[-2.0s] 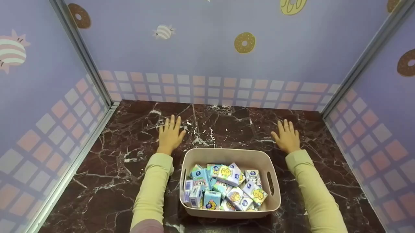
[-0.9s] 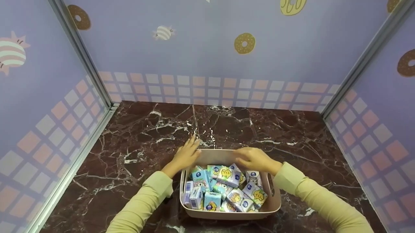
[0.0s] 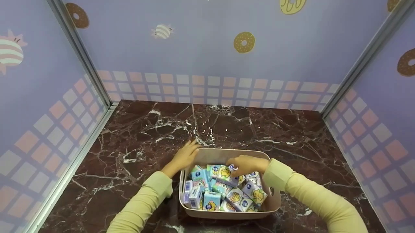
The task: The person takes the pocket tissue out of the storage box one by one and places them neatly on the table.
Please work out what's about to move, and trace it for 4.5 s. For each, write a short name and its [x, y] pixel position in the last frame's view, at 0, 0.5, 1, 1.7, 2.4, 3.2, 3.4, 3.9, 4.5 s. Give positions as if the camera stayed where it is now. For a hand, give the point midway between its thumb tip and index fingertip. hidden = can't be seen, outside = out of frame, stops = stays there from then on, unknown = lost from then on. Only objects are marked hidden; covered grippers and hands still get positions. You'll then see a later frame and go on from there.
purple tissue pack with yellow cartoon: [228, 175] [225, 175] [223, 169] [258, 129] [274, 146] [275, 153] [274, 152] [272, 148] [273, 148]
right hand: [226, 169] [227, 174] [230, 162] [261, 120] [275, 136] [273, 144] [270, 149] [270, 148] [271, 134]

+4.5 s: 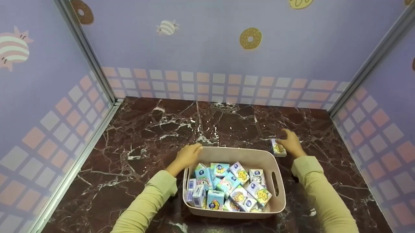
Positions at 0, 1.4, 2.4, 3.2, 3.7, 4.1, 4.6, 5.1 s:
light blue tissue pack with pink cartoon: [228, 184] [225, 183] [223, 184] [224, 176] [247, 148] [274, 137] [292, 152] [295, 161]
right hand: [276, 133] [225, 172] [227, 173] [227, 165] [247, 136] [273, 125] [290, 140] [294, 150]

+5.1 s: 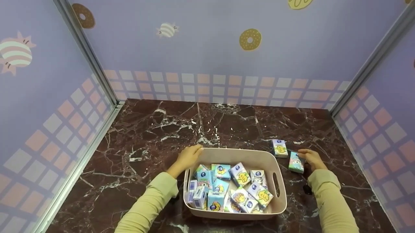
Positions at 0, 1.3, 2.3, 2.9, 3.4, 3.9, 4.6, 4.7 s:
light blue tissue pack with pink cartoon: [296, 162] [295, 149] [291, 147] stops
right hand: [295, 150] [296, 148] [292, 148] [287, 145] [287, 147] [288, 149] stops

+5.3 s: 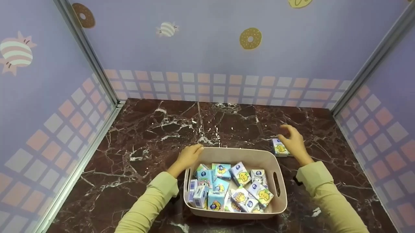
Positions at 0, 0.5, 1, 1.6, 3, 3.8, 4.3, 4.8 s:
purple tissue pack with yellow cartoon: [261, 193] [261, 193] [261, 193] [263, 194] [272, 159] [306, 159] [309, 168] [310, 168]
right hand: [277, 130] [246, 161] [245, 184] [250, 188] [264, 149] [299, 149] [304, 157] [307, 156]

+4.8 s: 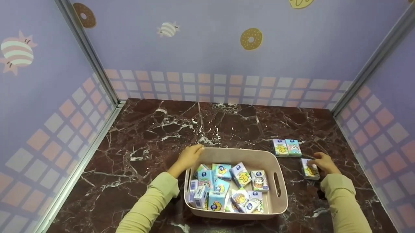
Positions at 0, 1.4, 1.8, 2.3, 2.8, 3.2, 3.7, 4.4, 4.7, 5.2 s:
purple tissue pack with yellow cartoon: [310, 169] [308, 150] [305, 148] stops
right hand: [307, 156] [305, 152] [302, 153] [300, 151] [300, 145] [293, 130] [272, 127] [239, 161] [233, 174] [234, 193]

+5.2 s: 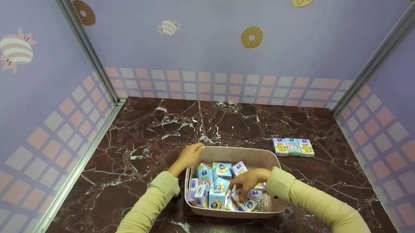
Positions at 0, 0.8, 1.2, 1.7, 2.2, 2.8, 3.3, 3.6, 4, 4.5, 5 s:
lavender tissue pack with orange cartoon: [243, 200] [244, 188] [257, 160] [289, 135] [316, 140] [323, 154] [324, 154] [321, 150] [318, 148] [318, 147] [316, 143]
right hand: [234, 192] [242, 179] [259, 153] [292, 133] [319, 141] [327, 155] [326, 153] [315, 157] [310, 156] [311, 151] [312, 132]

